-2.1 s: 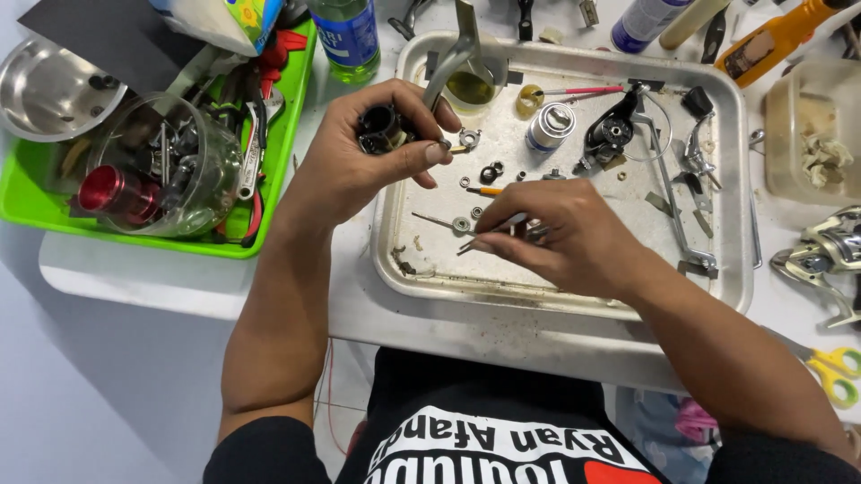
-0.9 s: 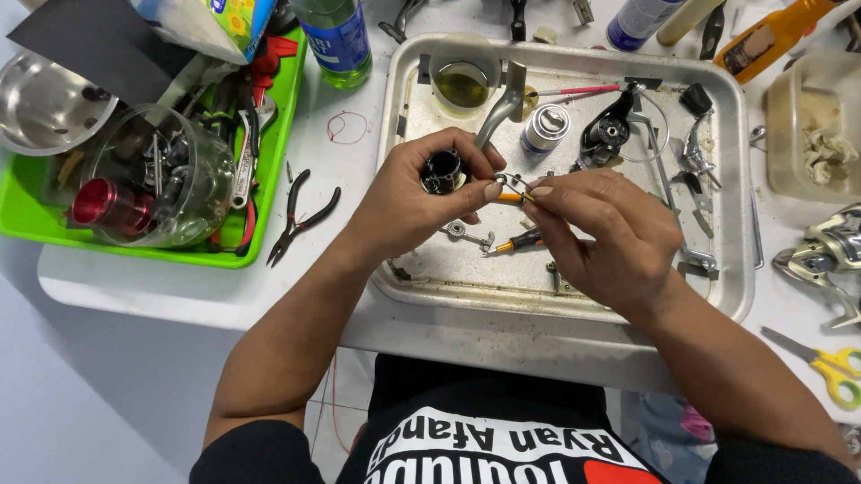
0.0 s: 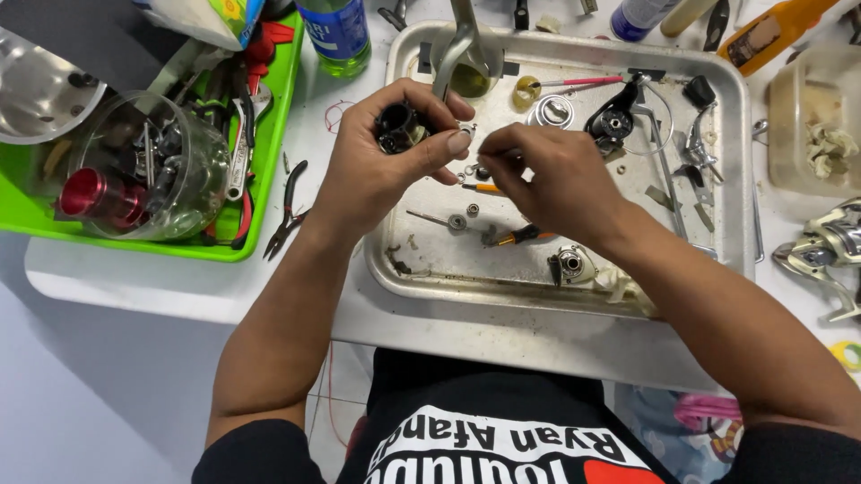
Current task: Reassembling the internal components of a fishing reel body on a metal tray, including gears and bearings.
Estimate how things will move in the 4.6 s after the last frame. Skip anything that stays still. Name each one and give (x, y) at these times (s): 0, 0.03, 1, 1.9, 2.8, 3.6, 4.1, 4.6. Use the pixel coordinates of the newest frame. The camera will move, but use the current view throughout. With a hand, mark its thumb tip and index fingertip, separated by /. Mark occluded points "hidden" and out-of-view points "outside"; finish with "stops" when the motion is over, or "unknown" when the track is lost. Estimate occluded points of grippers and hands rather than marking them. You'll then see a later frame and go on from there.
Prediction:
metal tweezers: (495, 156) (499, 157) (628, 191) (603, 258) (588, 257) (667, 218) (653, 239) (640, 218)
silver and black reel side cover: (572, 265) (572, 265) (572, 265) (572, 265) (552, 259) (644, 248) (620, 247) (582, 266)
left hand: (467, 139)/(451, 131) (466, 138)/(451, 130) (387, 96)/(414, 102) (403, 107)/(428, 109) (390, 107)/(423, 110) (385, 106)/(420, 111) (381, 106)/(417, 111) (394, 106)/(426, 113)
right hand: (482, 160)/(487, 157) (474, 161)/(483, 161) (642, 190)/(640, 183) (583, 265)/(582, 253) (576, 267)/(575, 256) (676, 216)/(666, 214) (676, 225)/(669, 221) (653, 224)/(657, 208)

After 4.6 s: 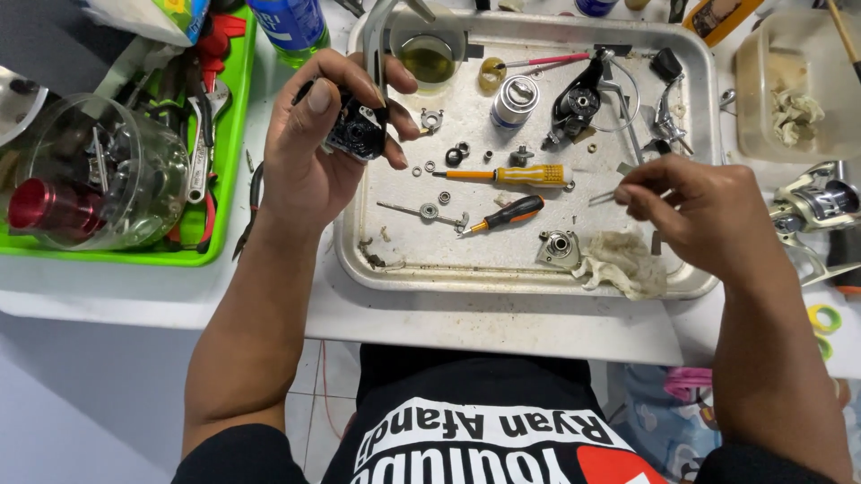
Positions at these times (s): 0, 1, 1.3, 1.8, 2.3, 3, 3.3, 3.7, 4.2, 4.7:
fishing reel body with silver foot: (352, 125) (338, 123) (329, 125) (331, 124) (332, 122) (341, 101) (328, 90) (328, 81) (328, 89) (333, 113)
metal tweezers: (609, 196) (475, 170) (498, 169) (535, 166) (597, 212) (536, 152) (498, 154) (517, 140) (556, 165) (600, 220)
small silver ball bearing: (592, 200) (463, 173) (428, 154) stops
left hand: (331, 93)/(373, 99) (313, 86)/(361, 95) (304, 87)/(356, 97) (317, 91)/(357, 96) (315, 85)/(356, 95) (326, 60)/(366, 80) (309, 51)/(352, 72) (303, 43)/(343, 65) (315, 52)/(349, 68) (318, 79)/(351, 84)
right hand: (622, 201)/(626, 185) (478, 163)/(482, 160) (431, 141)/(442, 146) (547, 175)/(548, 160) (602, 229)/(607, 209) (548, 162)/(549, 147) (512, 163)/(517, 152) (511, 147)/(515, 136) (548, 175)/(551, 161) (589, 228)/(598, 193)

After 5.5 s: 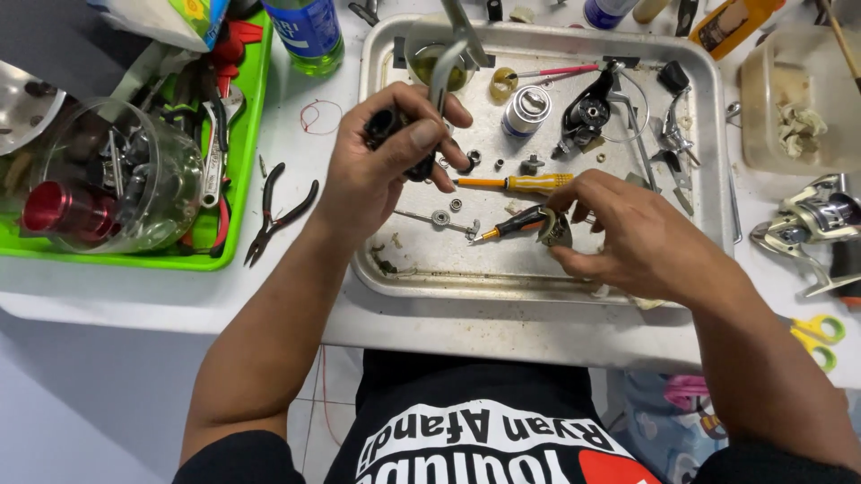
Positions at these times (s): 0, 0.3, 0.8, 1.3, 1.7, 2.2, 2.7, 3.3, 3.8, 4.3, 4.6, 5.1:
fishing reel body with silver foot: (401, 138) (427, 142) (442, 154) (436, 146) (382, 114) (359, 107) (350, 104) (342, 99) (340, 99) (339, 98) (337, 97) (350, 97)
silver and black reel side cover: (556, 229) (531, 177) (514, 163) (510, 154) (451, 103) (436, 93) (426, 84) (418, 78) (417, 78) (418, 78) (415, 77) (425, 76)
small silver ball bearing: (441, 175) (441, 175) (441, 175) (441, 175) (441, 175) hidden hidden hidden hidden hidden hidden (574, 133)
small silver ball bearing: (443, 163) (443, 163) (443, 163) (443, 163) (443, 163) hidden hidden (437, 175) hidden hidden hidden (578, 130)
left hand: (435, 129)/(439, 132) (480, 156)/(473, 146) (492, 163)/(484, 157) (485, 155)/(479, 153) (427, 101)/(416, 105) (409, 92)/(402, 98) (398, 88)/(389, 94) (389, 83)/(380, 91) (389, 84)/(378, 90) (389, 84)/(377, 90) (386, 82)/(377, 88) (398, 81)/(388, 87)
right hand: (554, 257)/(553, 213) (543, 219)/(524, 162) (540, 170)/(506, 136) (532, 162)/(500, 127) (490, 137)/(482, 111) (458, 166)/(455, 155) (450, 171)/(455, 144) (444, 188)/(445, 160) (439, 179)/(455, 164) (446, 173)/(455, 167) (449, 173)/(453, 155) (589, 142)/(567, 142)

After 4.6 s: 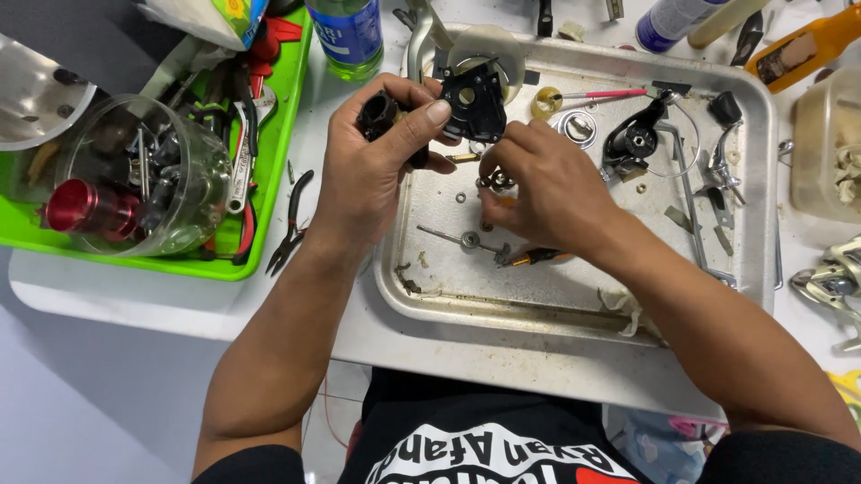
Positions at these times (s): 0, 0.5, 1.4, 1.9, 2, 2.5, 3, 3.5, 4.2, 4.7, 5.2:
fishing reel body with silver foot: (389, 120) (401, 120) (398, 133) (398, 135) (398, 134) (394, 133) (437, 160) (473, 204) (463, 191) (450, 177) (460, 182)
silver and black reel side cover: (474, 104) (484, 103) (489, 117) (491, 119) (490, 119) (487, 120) (529, 177) (566, 241) (546, 215) (535, 197) (546, 204)
small silver ball bearing: (487, 226) (487, 226) (487, 226) (487, 226) (487, 226) (492, 225) (525, 198) (564, 168) hidden hidden hidden
small silver ball bearing: hidden (647, 185) (515, 208) (476, 215) (476, 215) (476, 215) (476, 215) (476, 215) (476, 215) (476, 215) hidden
small silver ball bearing: hidden (652, 181) (544, 211) (511, 220) stops
left hand: (443, 109)/(430, 111) (455, 108)/(442, 111) (453, 123)/(445, 124) (456, 127)/(448, 123) (456, 125)/(448, 122) (451, 127)/(444, 119) (498, 178)/(490, 169) (530, 231)/(525, 219) (523, 213)/(518, 202) (509, 192)/(502, 182) (521, 202)/(514, 191)
right hand: (485, 193)/(492, 175) (662, 195)/(633, 188) (483, 215)/(491, 200) (506, 234)/(509, 215) (492, 241)/(499, 211) (490, 226)/(497, 214) (564, 194)/(558, 174) (577, 175)/(569, 162) (559, 188)/(548, 168) (562, 200)/(546, 184) (563, 206)/(543, 189)

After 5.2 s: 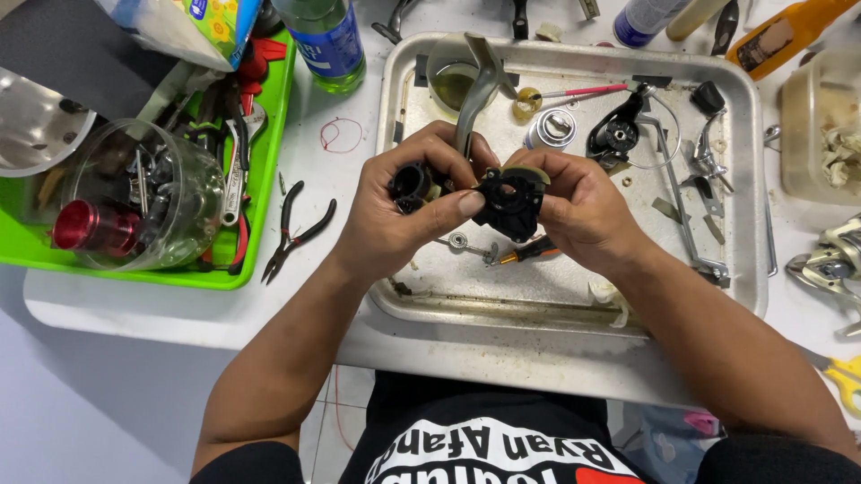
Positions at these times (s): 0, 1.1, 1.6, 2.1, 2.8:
fishing reel body with silver foot: (420, 184) (316, 144) (311, 150) (316, 150) (356, 149)
silver and black reel side cover: (510, 202) (412, 151) (412, 153) (416, 154) (448, 158)
small silver ball bearing: hidden (463, 212) (458, 216) (503, 201) (619, 165)
left hand: (478, 200)/(473, 190) (376, 151)/(365, 140) (374, 156)/(367, 141) (379, 156)/(372, 142) (416, 158)/(408, 146)
right hand: (530, 203)/(513, 188) (461, 217)/(468, 206) (458, 217)/(463, 208) (467, 218)/(474, 208) (633, 176)/(602, 172)

